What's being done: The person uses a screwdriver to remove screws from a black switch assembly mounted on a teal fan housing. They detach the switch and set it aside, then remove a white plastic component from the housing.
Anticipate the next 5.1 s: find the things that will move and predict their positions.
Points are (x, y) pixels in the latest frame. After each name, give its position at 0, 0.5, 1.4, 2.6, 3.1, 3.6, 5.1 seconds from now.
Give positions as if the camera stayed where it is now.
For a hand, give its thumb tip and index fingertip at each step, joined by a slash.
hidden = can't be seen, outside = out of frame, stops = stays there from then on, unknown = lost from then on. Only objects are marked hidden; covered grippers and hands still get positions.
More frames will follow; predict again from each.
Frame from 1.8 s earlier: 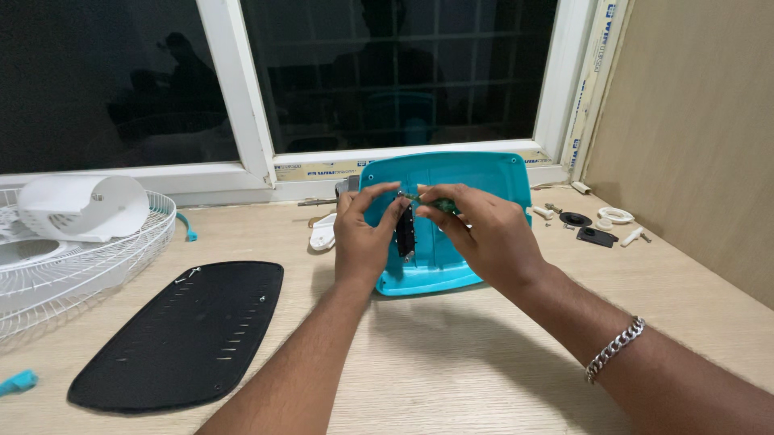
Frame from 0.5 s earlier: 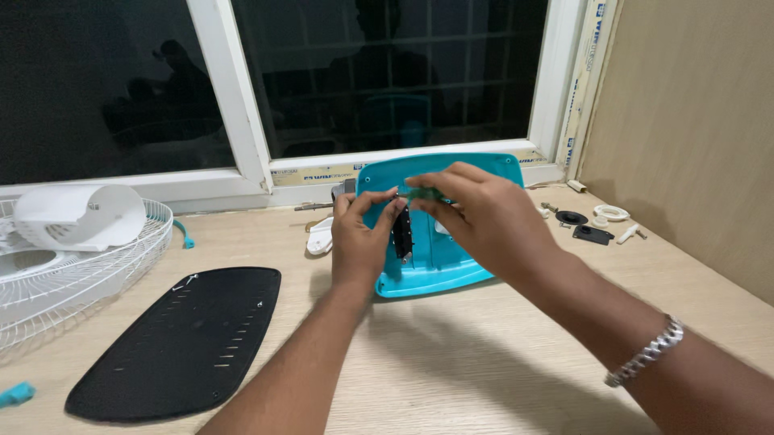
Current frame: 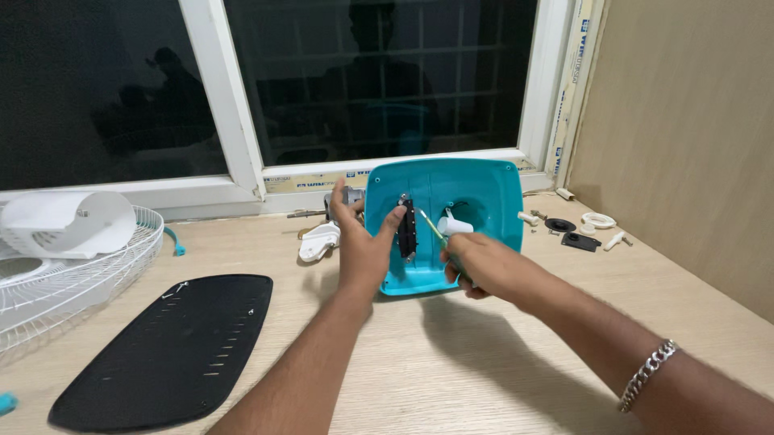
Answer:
teal fan housing: (443, 225) (437, 217) (429, 204) (432, 208) (427, 212) stops
green-handled screwdriver: (445, 242) (446, 277) (438, 271) (446, 265) (422, 254) (433, 261) (436, 264)
left hand: (403, 211)/(343, 182) (410, 232)/(404, 239) (414, 234)/(399, 234) (417, 239)/(394, 224) (412, 241)/(387, 221) (410, 238)/(393, 223) (410, 238)/(389, 218)
right hand: (450, 242)/(441, 262) (439, 254)/(432, 274) (431, 255)/(422, 273) (436, 256)/(424, 266) (429, 259)/(453, 269) (428, 264)/(442, 281) (427, 255)/(419, 267)

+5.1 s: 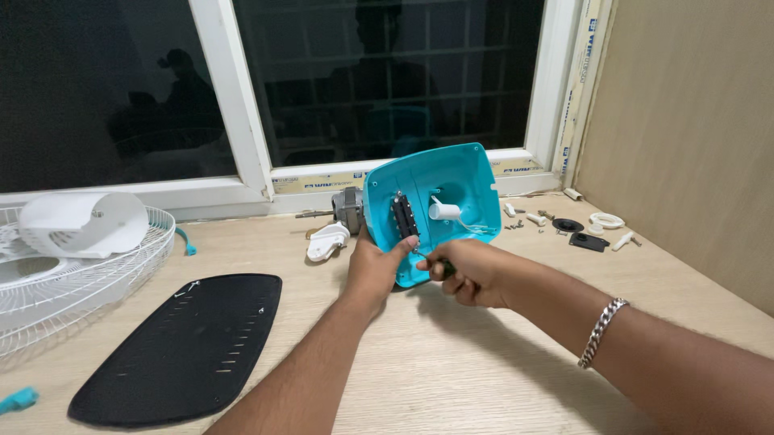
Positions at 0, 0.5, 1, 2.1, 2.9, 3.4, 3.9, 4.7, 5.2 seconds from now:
green-handled screwdriver: (443, 265) (451, 271) (453, 269) (447, 243) (430, 247) stops
left hand: (416, 239)/(396, 219) (418, 241)/(399, 222) (419, 242)/(399, 222) (394, 215)/(395, 222) (399, 220)/(390, 225) stops
right hand: (433, 256)/(425, 268) (434, 258)/(438, 256) (434, 257)/(438, 257) (417, 257)/(438, 271) (416, 253)/(422, 274) (414, 260)/(426, 260) (419, 257)/(426, 271) (418, 259)/(430, 262) (415, 257)/(432, 268)

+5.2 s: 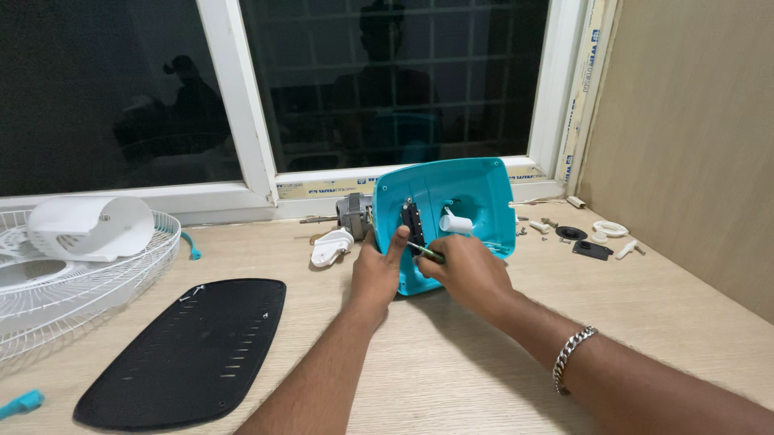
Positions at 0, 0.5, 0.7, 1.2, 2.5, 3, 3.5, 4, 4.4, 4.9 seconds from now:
green-handled screwdriver: (434, 255) (435, 254) (436, 255) (438, 257) (432, 254) (432, 255) (432, 257) (452, 260) (468, 271) (443, 278)
left hand: (407, 227)/(395, 231) (407, 227)/(395, 230) (407, 227)/(397, 229) (407, 227)/(396, 227) (407, 228)/(395, 229) (401, 224)/(392, 230) (388, 230)/(341, 216) (414, 274)/(421, 251) (415, 271)/(426, 257) (405, 263)/(402, 254)
right hand: (420, 264)/(436, 274) (420, 260)/(436, 262) (420, 263)/(436, 274) (417, 270)/(440, 275) (419, 268)/(431, 263) (423, 269)/(427, 259) (417, 271)/(421, 256) (436, 271)/(441, 260) (447, 295)/(449, 270) (438, 288)/(438, 278)

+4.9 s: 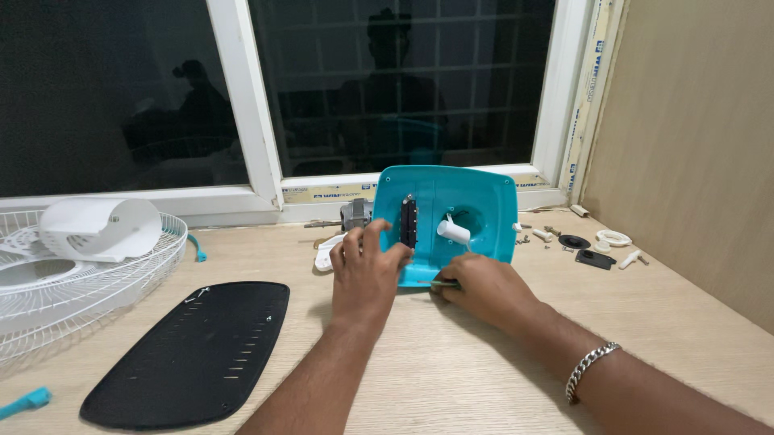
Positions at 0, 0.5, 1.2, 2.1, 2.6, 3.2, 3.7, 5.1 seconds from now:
teal fan housing: (445, 226) (433, 227) (423, 226) (424, 227) (425, 227) (428, 227) (428, 227) (438, 236)
green-handled screwdriver: (445, 284) (442, 286) (442, 285) (440, 287) (440, 286) (441, 286) (444, 285) (437, 229)
left hand: (407, 269)/(405, 260) (400, 261)/(393, 258) (391, 263)/(380, 281) (395, 263)/(383, 280) (392, 256)/(384, 281) (278, 271)/(281, 275) (260, 307)/(262, 308) (402, 222)/(395, 211)
right hand: (440, 294)/(440, 285) (433, 296)/(434, 289) (434, 291)/(432, 285) (434, 295)/(427, 286) (433, 293)/(426, 285) (434, 291)/(429, 286) (434, 291)/(431, 286) (434, 242)/(432, 221)

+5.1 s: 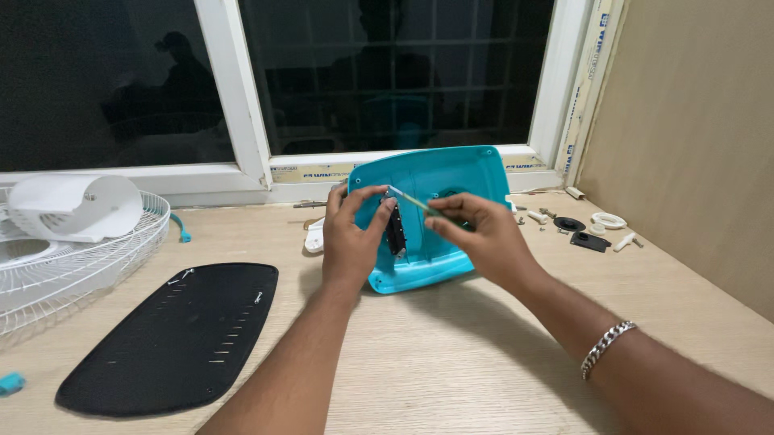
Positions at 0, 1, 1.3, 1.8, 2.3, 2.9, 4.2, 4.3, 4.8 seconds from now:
green-handled screwdriver: (431, 210) (438, 201) (427, 207) (429, 192) (410, 198) stops
right hand: (427, 224)/(425, 202) (415, 203)/(433, 195) (402, 212)/(421, 200) (405, 197)/(429, 172) (391, 214)/(395, 203) (408, 235)/(395, 217) (403, 220)/(393, 205) (404, 223)/(393, 208) (407, 220)/(396, 201)

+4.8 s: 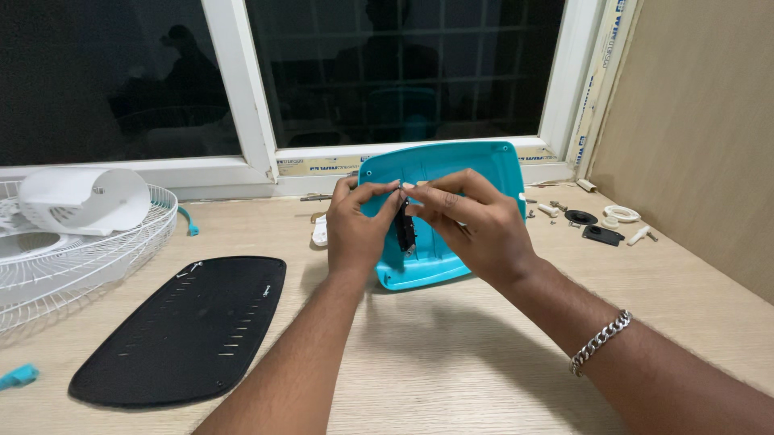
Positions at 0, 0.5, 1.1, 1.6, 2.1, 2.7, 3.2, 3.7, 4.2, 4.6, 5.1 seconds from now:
green-handled screwdriver: (421, 195) (419, 193) (402, 215) (427, 206) (425, 206) (420, 196) (419, 195) (419, 192) (419, 198) (441, 197) (453, 207)
left hand: (402, 196)/(397, 189) (399, 197)/(395, 186) (407, 195)/(405, 174) (402, 196)/(397, 181) (400, 197)/(394, 179) (404, 197)/(398, 187) (400, 195)/(392, 178) (400, 196)/(394, 188) (399, 196)/(395, 186) (406, 191)/(361, 145) (427, 196)/(391, 163)
right hand: (418, 213)/(407, 193) (413, 219)/(397, 200) (396, 220)/(390, 206) (409, 212)/(415, 199) (414, 212)/(410, 199) (420, 210)/(414, 192) (417, 206)/(411, 193) (424, 205)/(414, 186) (417, 212)/(413, 194) (428, 208)/(430, 188) (452, 203)/(446, 217)

